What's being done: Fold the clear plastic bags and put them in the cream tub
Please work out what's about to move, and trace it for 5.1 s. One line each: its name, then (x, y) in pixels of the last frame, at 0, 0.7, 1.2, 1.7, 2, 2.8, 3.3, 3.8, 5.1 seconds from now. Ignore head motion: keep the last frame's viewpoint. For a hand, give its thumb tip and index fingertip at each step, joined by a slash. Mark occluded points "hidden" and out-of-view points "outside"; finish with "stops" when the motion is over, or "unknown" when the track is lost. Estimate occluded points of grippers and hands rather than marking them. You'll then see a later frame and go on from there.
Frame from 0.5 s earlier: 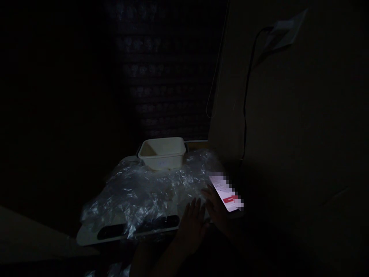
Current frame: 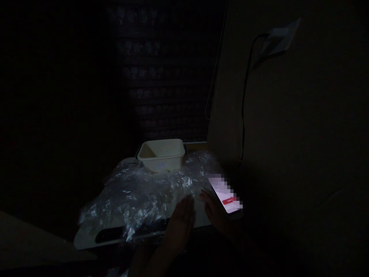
left hand: (193, 218)/(195, 201) (178, 234)/(187, 223) (177, 235)/(184, 219) (175, 222)/(182, 220) (177, 215)/(180, 222) (174, 214)/(175, 207) (174, 216)/(175, 208) (179, 218)/(182, 216) (194, 213)/(187, 197)
right hand: (207, 206)/(201, 191) (222, 229)/(212, 217) (212, 227)/(203, 219) (213, 217)/(208, 215) (212, 211)/(209, 211) (211, 210)/(208, 212) (209, 209)/(207, 203) (208, 207)/(206, 200) (195, 211)/(194, 197)

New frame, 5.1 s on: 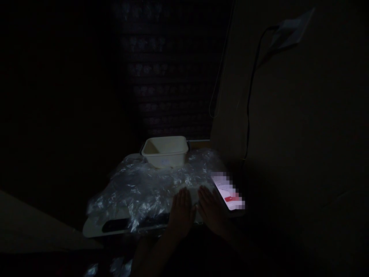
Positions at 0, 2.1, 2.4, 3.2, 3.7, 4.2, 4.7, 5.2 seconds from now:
clear plastic bag: (194, 204) (198, 193) (193, 197) (194, 202) (197, 202) (192, 203) (192, 204) (196, 203)
left hand: (196, 209)/(189, 194) (184, 189)/(188, 195) (180, 189)/(183, 191) (180, 200)/(182, 199) (182, 199)/(185, 189) (190, 212)/(190, 197) (191, 212)/(187, 196) unknown
right hand: (197, 207)/(196, 193) (215, 181)/(199, 187) (204, 193)/(197, 194) (207, 198)/(203, 198) (212, 194)/(206, 187) (186, 212)/(184, 195) (195, 211)/(195, 194) (203, 204)/(207, 192)

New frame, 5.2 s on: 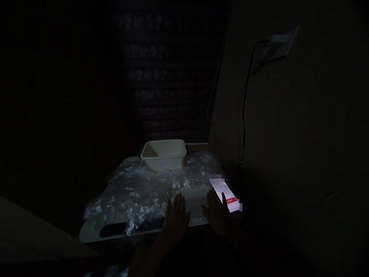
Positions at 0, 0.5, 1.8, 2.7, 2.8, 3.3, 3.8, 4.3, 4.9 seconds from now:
clear plastic bag: (195, 206) (188, 206) stops
right hand: (202, 207)/(206, 194) (189, 213)/(189, 199) stops

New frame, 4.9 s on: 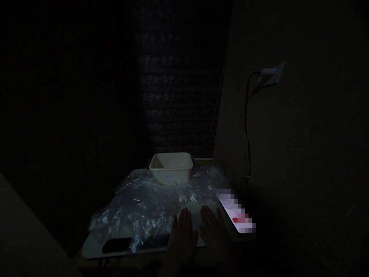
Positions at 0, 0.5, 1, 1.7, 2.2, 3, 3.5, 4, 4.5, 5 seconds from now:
clear plastic bag: (196, 220) (199, 221) (198, 221) (200, 222) (204, 224) (207, 226) (206, 215) (202, 220) (198, 219) (199, 210)
right hand: (201, 227)/(200, 212) (201, 228)/(203, 212) (201, 228)/(203, 211) (204, 228)/(203, 209) (212, 232)/(203, 213) (221, 233)/(210, 208) unknown

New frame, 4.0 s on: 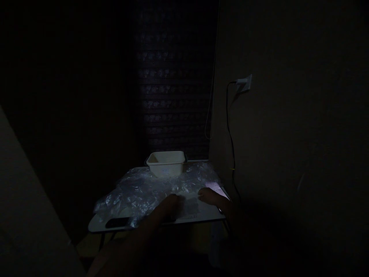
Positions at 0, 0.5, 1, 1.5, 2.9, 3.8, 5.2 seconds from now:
clear plastic bag: (191, 205) (188, 205) (188, 195) (188, 190) (188, 191) (191, 195) (187, 207)
left hand: (182, 206)/(184, 206) (184, 204)/(183, 201) (186, 194)/(187, 189) (185, 186)/(186, 189) (184, 188)/(186, 187) (183, 201)/(184, 193) (190, 212)/(190, 200)
right hand: (199, 199)/(197, 198) (196, 197)/(194, 200) (194, 182)/(190, 186) (191, 186)/(191, 185) (191, 187)/(190, 186) (199, 192)/(194, 187) (188, 209)/(185, 200)

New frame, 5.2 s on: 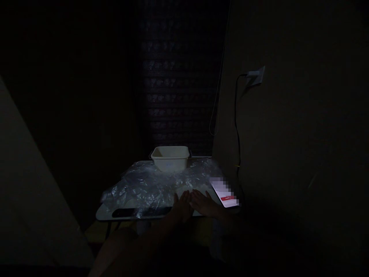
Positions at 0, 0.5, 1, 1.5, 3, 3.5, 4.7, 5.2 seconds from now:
clear plastic bag: (191, 202) (192, 203) (192, 203) (192, 203) (196, 205) (194, 195) (194, 196) (188, 163)

